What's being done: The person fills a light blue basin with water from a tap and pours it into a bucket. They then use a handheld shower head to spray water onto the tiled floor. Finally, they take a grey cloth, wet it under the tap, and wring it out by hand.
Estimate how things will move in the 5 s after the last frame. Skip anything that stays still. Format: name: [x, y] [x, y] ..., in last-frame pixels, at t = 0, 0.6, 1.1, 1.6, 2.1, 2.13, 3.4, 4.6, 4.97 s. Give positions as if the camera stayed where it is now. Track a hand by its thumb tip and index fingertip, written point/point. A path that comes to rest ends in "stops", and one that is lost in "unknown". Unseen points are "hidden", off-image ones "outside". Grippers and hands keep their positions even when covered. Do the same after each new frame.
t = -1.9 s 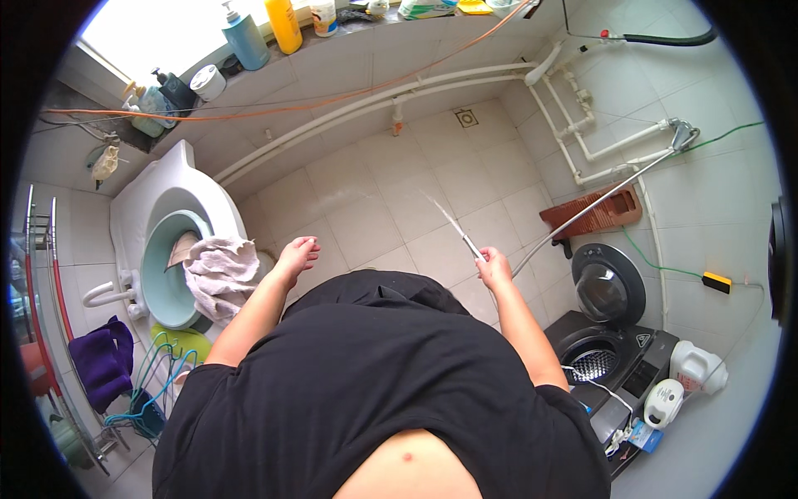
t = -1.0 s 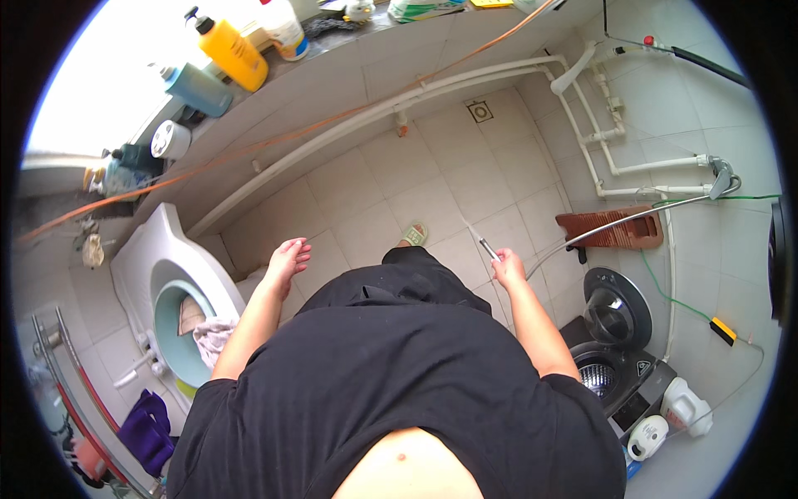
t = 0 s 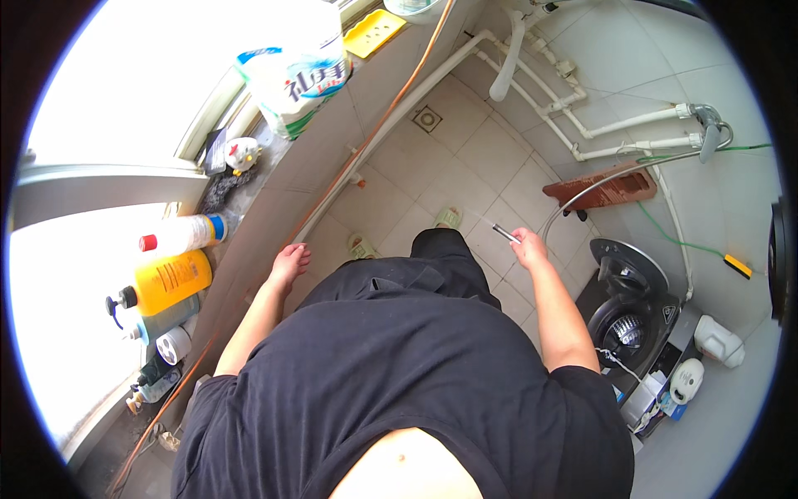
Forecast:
handheld metal shower sprayer: [506, 233] [539, 187] [542, 175] [543, 177] [538, 170] [539, 172] [555, 231] [595, 247] [595, 248]
left hand: [302, 246]/[307, 245] [364, 212]/[365, 214] [370, 243]/[369, 246] [366, 212]/[364, 215] [376, 280]/[376, 283] [376, 274]/[376, 278] [399, 180]/[394, 181] [335, 313]/[336, 310] [352, 325]/[352, 323]
right hand: [513, 243]/[515, 237] [549, 195]/[549, 189] [549, 182]/[549, 177] [552, 183]/[552, 177] [547, 177]/[545, 171] [548, 179]/[547, 173] [558, 240]/[561, 235] [594, 258]/[597, 254] [595, 258]/[597, 252]

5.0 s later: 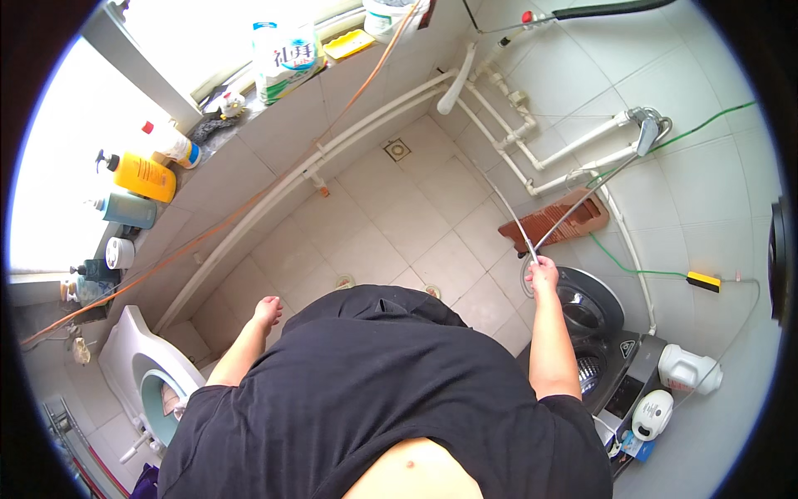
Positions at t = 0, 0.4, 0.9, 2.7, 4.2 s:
handheld metal shower sprayer: [532, 252] [544, 251] [546, 271] [539, 262] [538, 241]
left hand: [278, 297]/[280, 298] [321, 266]/[322, 263] [309, 286]/[310, 285] [311, 278]/[311, 279] [312, 280]/[312, 282]
right hand: [532, 262]/[535, 258] [547, 260]/[548, 256] [546, 281]/[548, 277] [539, 269]/[542, 266] [541, 253]/[543, 246]

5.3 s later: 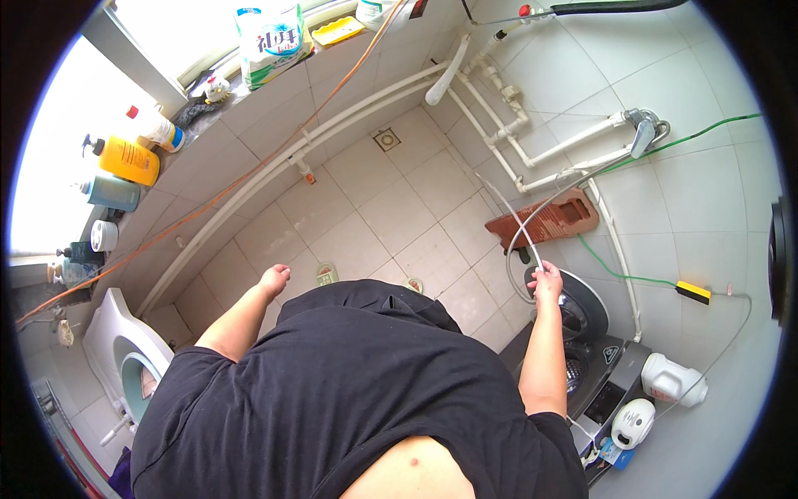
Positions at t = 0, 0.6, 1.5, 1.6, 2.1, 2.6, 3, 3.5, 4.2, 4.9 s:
handheld metal shower sprayer: [537, 258] [531, 248] [508, 267] [508, 268] [483, 268] [459, 273] [431, 253] [457, 243] [488, 271] [526, 306]
right hand: [537, 268]/[540, 262] [530, 257]/[533, 249] [509, 278]/[511, 271] [507, 279]/[510, 272] [485, 278]/[487, 269] [465, 284]/[464, 274] [435, 264]/[436, 252] [457, 254]/[460, 241] [488, 281]/[490, 271] [525, 315]/[528, 305]

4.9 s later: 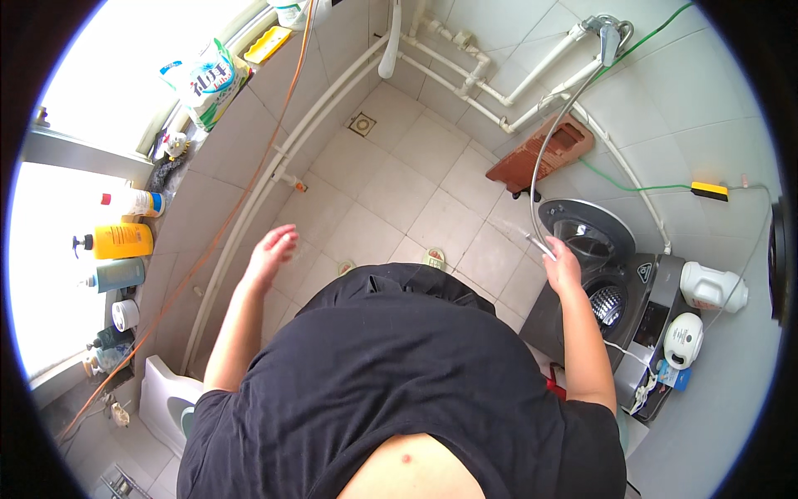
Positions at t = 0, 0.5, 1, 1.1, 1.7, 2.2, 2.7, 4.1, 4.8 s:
handheld metal shower sprayer: [544, 248] [559, 273] [563, 278] [560, 272] [503, 293] [528, 248] [533, 182] [551, 208] [566, 221]
left hand: [287, 238]/[293, 232] outside unknown
right hand: [546, 258]/[546, 246] [562, 284]/[564, 272] [569, 289]/[569, 277] [565, 283]/[566, 271] [511, 297]/[506, 293] [532, 256]/[528, 249] [535, 190]/[532, 186] [640, 351]/[636, 350] [636, 260]/[644, 257]

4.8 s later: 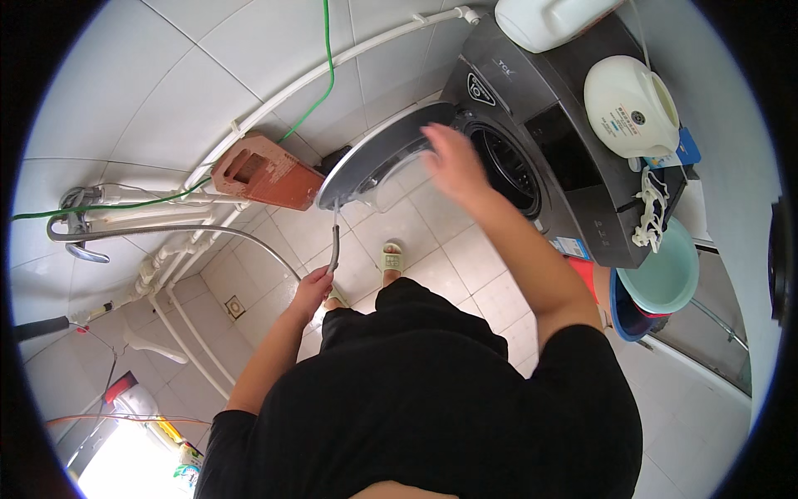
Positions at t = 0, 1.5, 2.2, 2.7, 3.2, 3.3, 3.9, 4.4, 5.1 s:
handheld metal shower sprayer: [334, 247] [397, 258] [474, 346] [437, 359] [367, 349] [348, 340] [295, 316] [326, 353] hidden
chrome shower tap lever: [87, 253] [87, 253] [87, 253] [87, 253] [87, 253] [87, 253] [112, 191] [120, 175] hidden
left hand: [330, 274]/[337, 271] [335, 309]/[340, 294] [243, 339]/[246, 340] [251, 373]/[253, 372] [220, 322]/[216, 309] [186, 296]/[184, 281] [125, 212]/[132, 207] [264, 306]/[266, 309] [392, 359]/[390, 350]
right hand: [431, 152]/[434, 128] [384, 266]/[374, 273] [465, 347]/[455, 349] [433, 362]/[428, 366] [372, 358]/[378, 362] [353, 349]/[363, 350] [299, 328]/[309, 324] [364, 363]/[372, 358] [404, 477]/[403, 472]

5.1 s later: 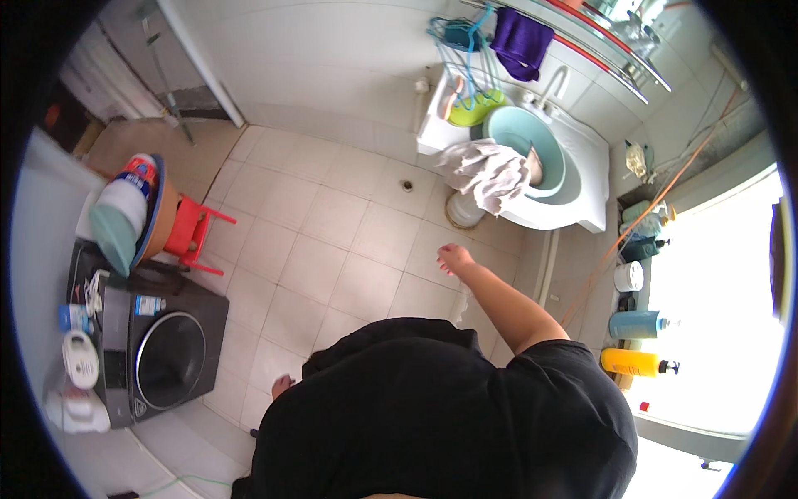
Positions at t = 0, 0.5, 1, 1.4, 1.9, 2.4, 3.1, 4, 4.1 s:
light grey cloth: [486, 172] [486, 175] [476, 150] [478, 160] [451, 167] [427, 163] [465, 149] [488, 171] [489, 173]
brown and beige mop pad: [534, 166] [534, 166] [534, 166] [522, 166] [517, 170] [555, 151] [620, 201] outside outside
left hand: [289, 373]/[291, 374] [300, 292]/[301, 293] [402, 169]/[404, 162] [470, 173]/[458, 144] [449, 172]/[443, 159] [426, 169]/[422, 154] [456, 143]/[474, 132] [468, 153]/[491, 159] [469, 154]/[493, 159]
right hand: [438, 253]/[437, 255] [510, 190]/[522, 188] [491, 150]/[492, 142] [527, 164]/[526, 170] [520, 158]/[529, 163] [567, 148]/[569, 149] [621, 220]/[628, 217] outside outside

